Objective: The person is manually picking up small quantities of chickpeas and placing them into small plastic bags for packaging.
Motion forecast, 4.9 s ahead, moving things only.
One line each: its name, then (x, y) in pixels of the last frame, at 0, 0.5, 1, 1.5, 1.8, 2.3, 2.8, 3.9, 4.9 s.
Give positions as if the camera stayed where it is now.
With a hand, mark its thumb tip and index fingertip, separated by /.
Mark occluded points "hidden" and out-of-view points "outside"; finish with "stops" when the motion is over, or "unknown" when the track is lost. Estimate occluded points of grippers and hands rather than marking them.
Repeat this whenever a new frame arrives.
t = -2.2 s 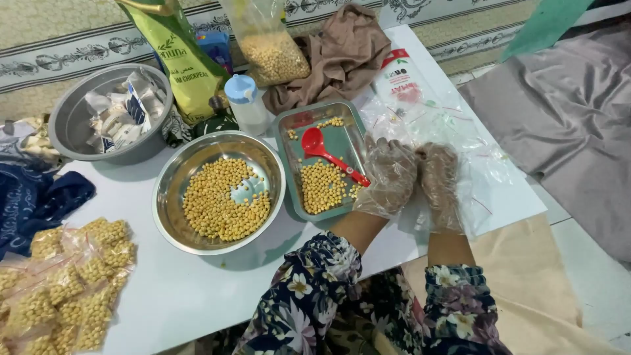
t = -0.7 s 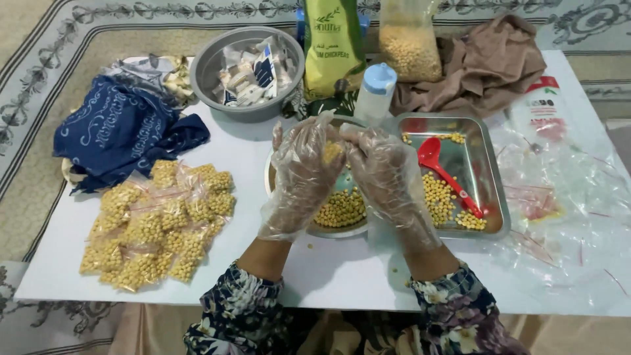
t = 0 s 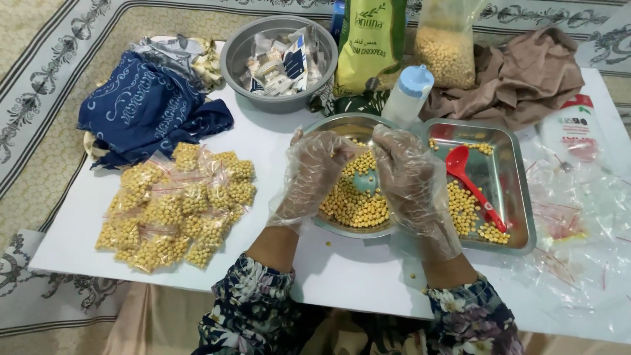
small clear zip bag: (363, 151) (357, 152) (354, 153) (356, 155) (355, 156) (358, 161) (355, 161) (339, 152) (350, 168)
left hand: (347, 144)/(342, 149) (348, 142)/(338, 153) (347, 151)/(345, 162) (351, 157)/(341, 166) (362, 166)/(344, 167) (362, 169)/(348, 158) (365, 173)/(356, 161) (355, 148)/(330, 151) (369, 170)/(351, 167)
right hand: (378, 143)/(374, 139) (370, 155)/(357, 153) (369, 158)/(355, 149) (369, 160)/(363, 159) (373, 159)/(364, 159) (360, 165)/(351, 160) (369, 170)/(345, 162) (368, 173)/(362, 178) (378, 174)/(376, 170)

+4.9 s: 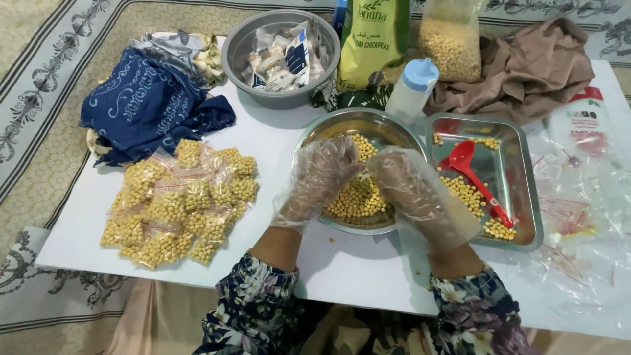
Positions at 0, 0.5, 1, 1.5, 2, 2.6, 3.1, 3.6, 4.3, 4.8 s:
small clear zip bag: (353, 163) (362, 164) (353, 159) (354, 162) (362, 166) (339, 151) (357, 169) (343, 156) (353, 164) (357, 166)
left hand: (372, 164)/(354, 162) (374, 175)/(358, 166) (362, 161)/(353, 154) (358, 165)/(354, 151) (373, 177)/(362, 168) (351, 155)/(325, 142) (366, 178)/(355, 166) (345, 152)/(341, 132) (357, 168)/(351, 166) (346, 156)/(358, 155)
right hand: (381, 169)/(379, 165) (378, 151)/(369, 147) (375, 174)/(372, 171) (373, 155)/(359, 153) (374, 165)/(371, 161) (347, 193)/(342, 188) (360, 159)/(354, 159) (371, 166)/(367, 166) (375, 178)/(385, 169) (367, 158)/(359, 154)

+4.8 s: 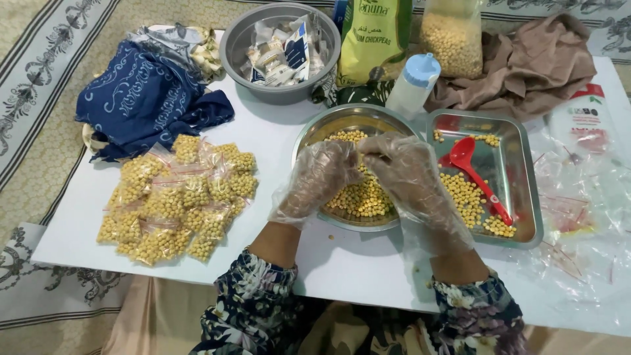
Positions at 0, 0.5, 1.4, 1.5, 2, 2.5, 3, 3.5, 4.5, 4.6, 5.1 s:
small clear zip bag: (355, 163) (343, 152) (341, 154) (342, 154) (354, 166) (342, 154) (355, 167) (355, 164) (354, 157) (354, 158) (356, 163)
left hand: (344, 153)/(356, 151) (342, 156)/(336, 151) (361, 163)/(344, 149) (364, 163)/(344, 145) (360, 175)/(351, 163) (336, 154)/(336, 153) (363, 182)/(353, 168) (340, 153)/(345, 147) (370, 162)/(353, 160) (369, 163)/(354, 159) (367, 170)/(358, 166)
right hand: (365, 155)/(356, 151) (366, 174)/(362, 174) (372, 181)/(377, 173) (379, 160)/(374, 173) (373, 151)/(373, 142) (359, 171)/(352, 172) (361, 154)/(356, 157) (373, 157)/(358, 150) (357, 183)/(360, 183) (366, 183)/(368, 184) (383, 156)/(374, 159)

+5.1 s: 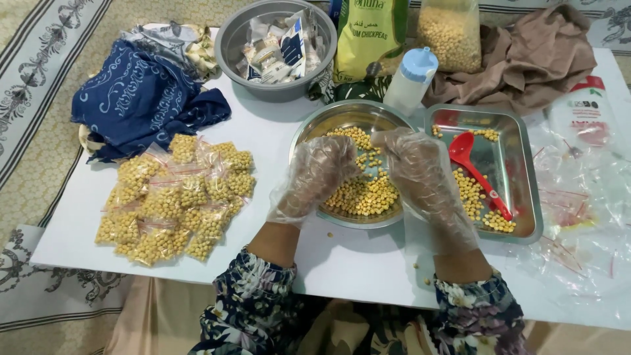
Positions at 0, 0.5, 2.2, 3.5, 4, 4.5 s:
small clear zip bag: (352, 159) (358, 161) (337, 147) (353, 149) (349, 156) (353, 161)
left hand: (362, 166)/(353, 161) (368, 164)/(354, 158) (348, 141)/(335, 135) (323, 139)/(342, 136) (308, 137)/(340, 142) (366, 170)/(356, 158)
right hand: (378, 151)/(370, 154) (371, 170)/(369, 164) (356, 177)/(348, 179) (379, 155)/(377, 154) (374, 144)/(386, 153) (372, 148)/(364, 144)

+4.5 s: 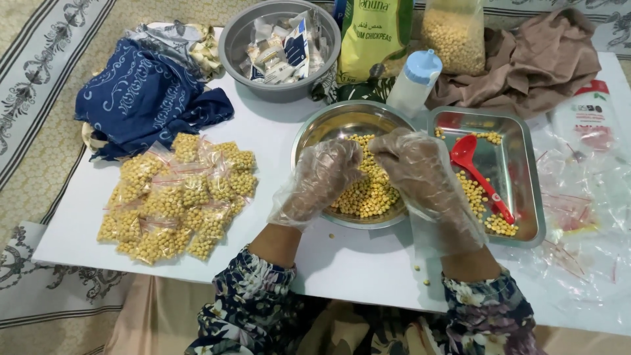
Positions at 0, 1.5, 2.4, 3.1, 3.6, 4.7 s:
small clear zip bag: (356, 163) (350, 161) (354, 162) (348, 157) (357, 167) (343, 154)
left hand: (369, 171)/(359, 159) (353, 164)/(343, 162) (360, 169)/(349, 153) (368, 162)/(344, 147) (369, 181)/(361, 166) (360, 159)/(343, 150)
right hand: (376, 150)/(367, 146) (376, 163)/(381, 166) (365, 154)/(361, 155) (372, 169)/(370, 168) (376, 151)/(371, 148) (369, 185)/(365, 179)

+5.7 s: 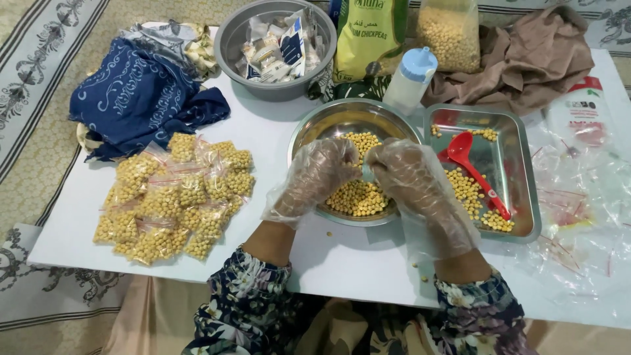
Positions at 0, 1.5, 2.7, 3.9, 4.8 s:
left hand: (369, 164)/(349, 163) (365, 170)/(352, 160) (368, 164)/(374, 148) (359, 137)/(365, 136) (362, 140)/(369, 138)
right hand: (371, 166)/(368, 166) (366, 187)/(364, 177) (378, 143)/(370, 138) (354, 154)/(355, 144) (366, 143)/(363, 143)

